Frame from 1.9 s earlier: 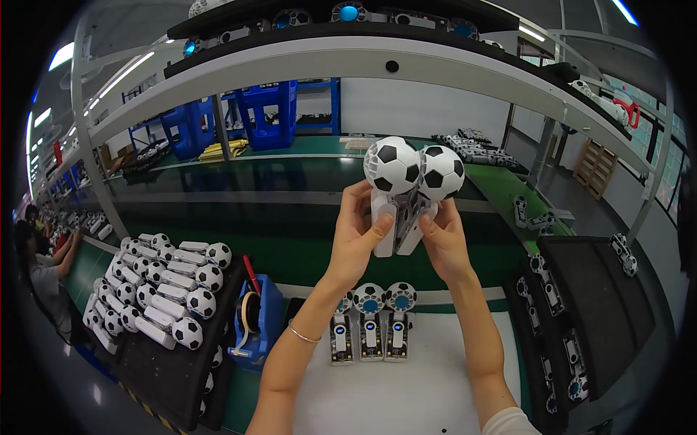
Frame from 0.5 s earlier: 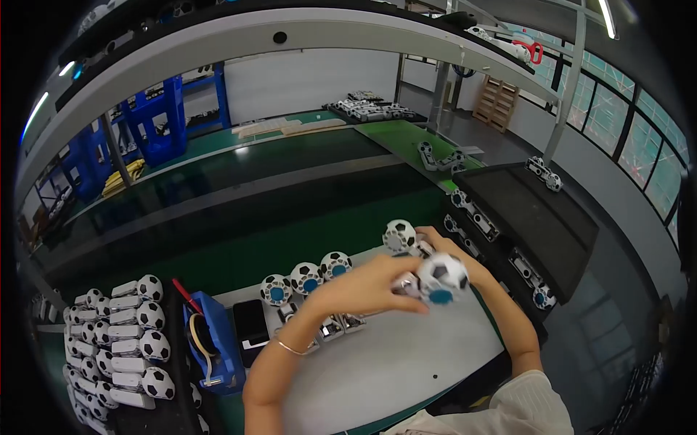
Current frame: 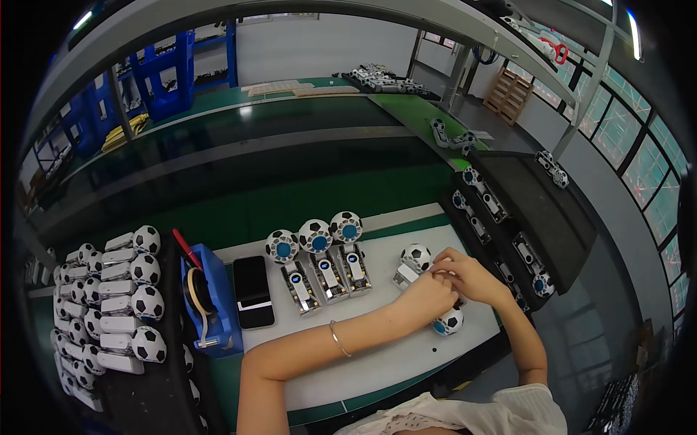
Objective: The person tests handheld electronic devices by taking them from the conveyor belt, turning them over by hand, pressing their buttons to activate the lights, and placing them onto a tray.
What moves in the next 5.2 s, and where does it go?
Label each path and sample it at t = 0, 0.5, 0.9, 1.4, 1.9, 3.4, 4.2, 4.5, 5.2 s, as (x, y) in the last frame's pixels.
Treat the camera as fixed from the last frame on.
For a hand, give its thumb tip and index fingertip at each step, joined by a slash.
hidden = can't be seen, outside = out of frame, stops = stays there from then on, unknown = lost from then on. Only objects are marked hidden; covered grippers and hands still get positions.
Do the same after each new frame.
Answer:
soccer-ball handheld fan: (444, 313) (449, 313) (564, 187) (549, 174) (549, 177) hidden hidden hidden hidden
soccer-ball handheld fan: (413, 268) (421, 274) (549, 152) (541, 154) (540, 160) hidden hidden hidden hidden
left hand: (435, 307)/(443, 298) (455, 366)/(466, 358) (449, 348)/(455, 341) (438, 309)/(440, 299) (439, 304)/(440, 296) (441, 308)/(443, 303) (375, 281)/(382, 271) (285, 296)/(290, 275) (284, 301)/(297, 285)
right hand: (441, 283)/(430, 268) (425, 305)/(435, 282) (551, 177)/(552, 170) (539, 164)/(546, 160) (540, 175)/(547, 164) (308, 187)/(305, 179) (371, 250)/(366, 257) (372, 263)/(366, 264) (371, 265)/(361, 264)

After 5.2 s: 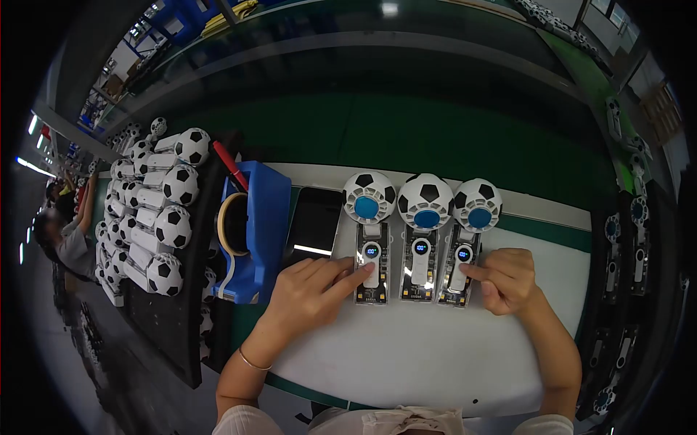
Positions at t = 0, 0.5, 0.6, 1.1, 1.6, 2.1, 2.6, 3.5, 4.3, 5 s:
left hand: (342, 277)/(368, 266) (346, 281)/(371, 264) (346, 282)/(372, 264) (341, 277)/(370, 265) (337, 279)/(363, 264) (346, 280)/(373, 262) (348, 286)/(371, 271) (347, 295)/(370, 271) (346, 296)/(370, 271) (337, 276)/(353, 239)
right hand: (482, 279)/(471, 272) (484, 282)/(469, 268) (482, 281)/(467, 268) (474, 281)/(468, 271) (470, 278)/(467, 270) (478, 282)/(468, 271) (476, 288)/(468, 275) (473, 287)/(464, 274) (476, 282)/(467, 275) (471, 244)/(492, 189)

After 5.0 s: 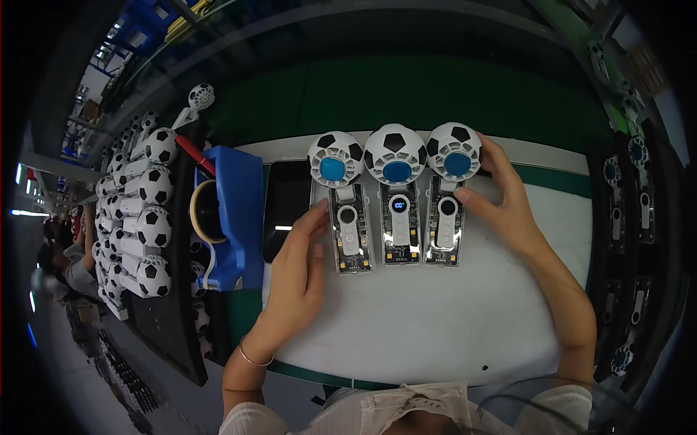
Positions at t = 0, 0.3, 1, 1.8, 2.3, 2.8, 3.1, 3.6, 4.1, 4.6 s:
soccer-ball handheld fan: (344, 203) (344, 203) (308, 215) (304, 248) (270, 276) hidden hidden hidden outside outside
soccer-ball handheld fan: (449, 196) (449, 196) (487, 189) (518, 199) (537, 203) hidden hidden hidden hidden hidden
left hand: (315, 248)/(325, 206) (331, 242)/(318, 192) (331, 203)/(318, 178) (264, 221)/(328, 220) (234, 259)/(292, 244) unknown
right hand: (456, 195)/(472, 134) (456, 193)/(470, 138) (505, 169)/(489, 131) (547, 149)/(502, 184) (551, 170)/(514, 158) unknown

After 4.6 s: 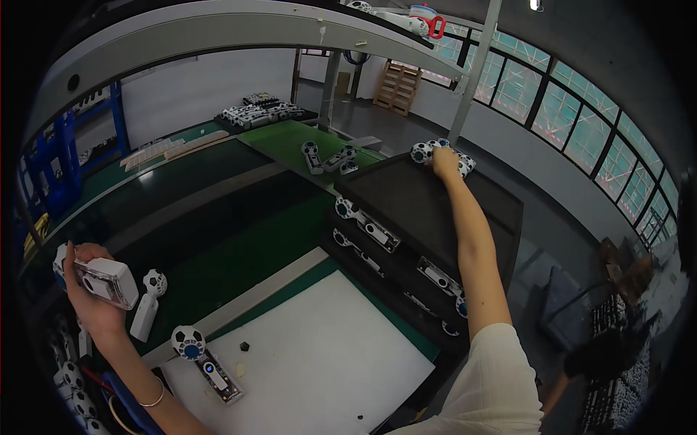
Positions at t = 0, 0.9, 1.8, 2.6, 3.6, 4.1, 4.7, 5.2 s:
soccer-ball handheld fan: (98, 277) (222, 260) (428, 157) hidden hidden hidden hidden hidden
soccer-ball handheld fan: (148, 304) (148, 304) (148, 304) (148, 304) (149, 268) hidden hidden hidden
soccer-ball handheld fan: (84, 339) (84, 339) (84, 339) (84, 339) (103, 301) (46, 325) (46, 314) (51, 305)
left hand: (70, 248)/(76, 255) (225, 285)/(193, 215) (119, 289)/(101, 272) (114, 298)/(99, 289) (131, 268)/(136, 280) (85, 244)/(115, 214) (77, 250)/(113, 217) (76, 250)/(112, 213)
right hand: (426, 164)/(435, 156) (231, 254)/(222, 204) (434, 159)/(450, 155) (310, 150)/(315, 138) (190, 228)/(193, 233) (171, 186)/(148, 206) (151, 271)/(137, 216) (151, 275)/(132, 221)

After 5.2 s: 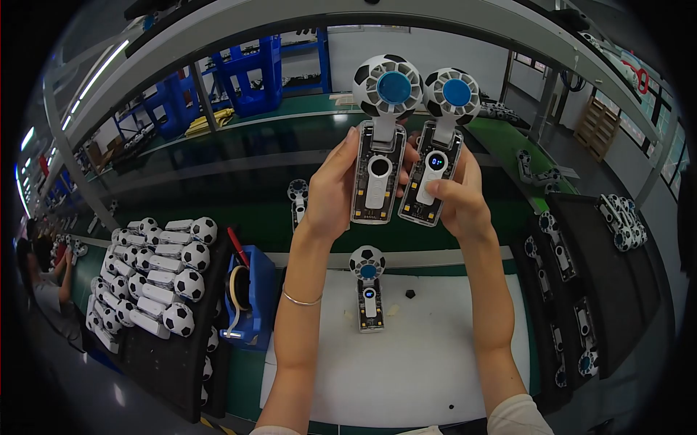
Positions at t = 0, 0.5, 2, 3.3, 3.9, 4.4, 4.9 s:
soccer-ball handheld fan: (439, 148) (431, 134) (668, 144) hidden hidden hidden hidden
soccer-ball handheld fan: (381, 141) (376, 140) (382, 167) (533, 239) (609, 220) hidden hidden
left hand: (348, 130)/(397, 122) (347, 128)/(396, 131) (334, 142)/(414, 134) (498, 271)/(494, 189) (409, 183)/(401, 160) (390, 177)/(384, 159) (396, 179)/(385, 164)
right hand: (434, 186)/(418, 138) (424, 180)/(418, 132) (492, 110)/(453, 126) (556, 240)/(560, 224) (609, 220)/(616, 216) (430, 220)/(449, 204) (446, 207)/(458, 201)

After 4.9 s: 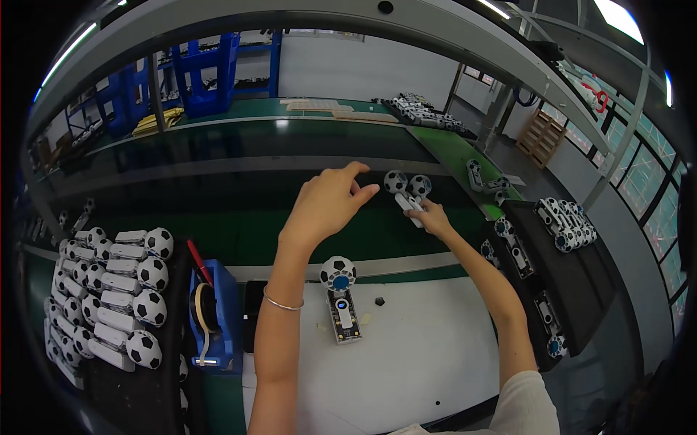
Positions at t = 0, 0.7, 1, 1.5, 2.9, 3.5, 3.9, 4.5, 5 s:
soccer-ball handheld fan: (419, 198) (437, 127) (469, 123) (497, 143) (512, 141) (531, 175) (514, 168) (543, 219) (570, 223)
soccer-ball handheld fan: (403, 196) (329, 122) (354, 123) (391, 131) (415, 132) (409, 173) (438, 168) (410, 163) (496, 244)
left hand: (374, 189)/(360, 174) (293, 126)/(323, 113) (299, 123)/(354, 110) (322, 128)/(382, 130) (379, 160)/(360, 126) (307, 149)/(380, 151) (310, 139)/(377, 142) (294, 137)/(359, 132) (487, 243)/(463, 209)
right hand: (405, 215)/(415, 209) (398, 147)/(397, 126) (424, 153)/(436, 121) (435, 146)/(417, 146) (421, 163)/(423, 129) (482, 149)/(419, 172) (467, 152)/(444, 142) (532, 215)/(544, 198) (496, 237)/(485, 212)

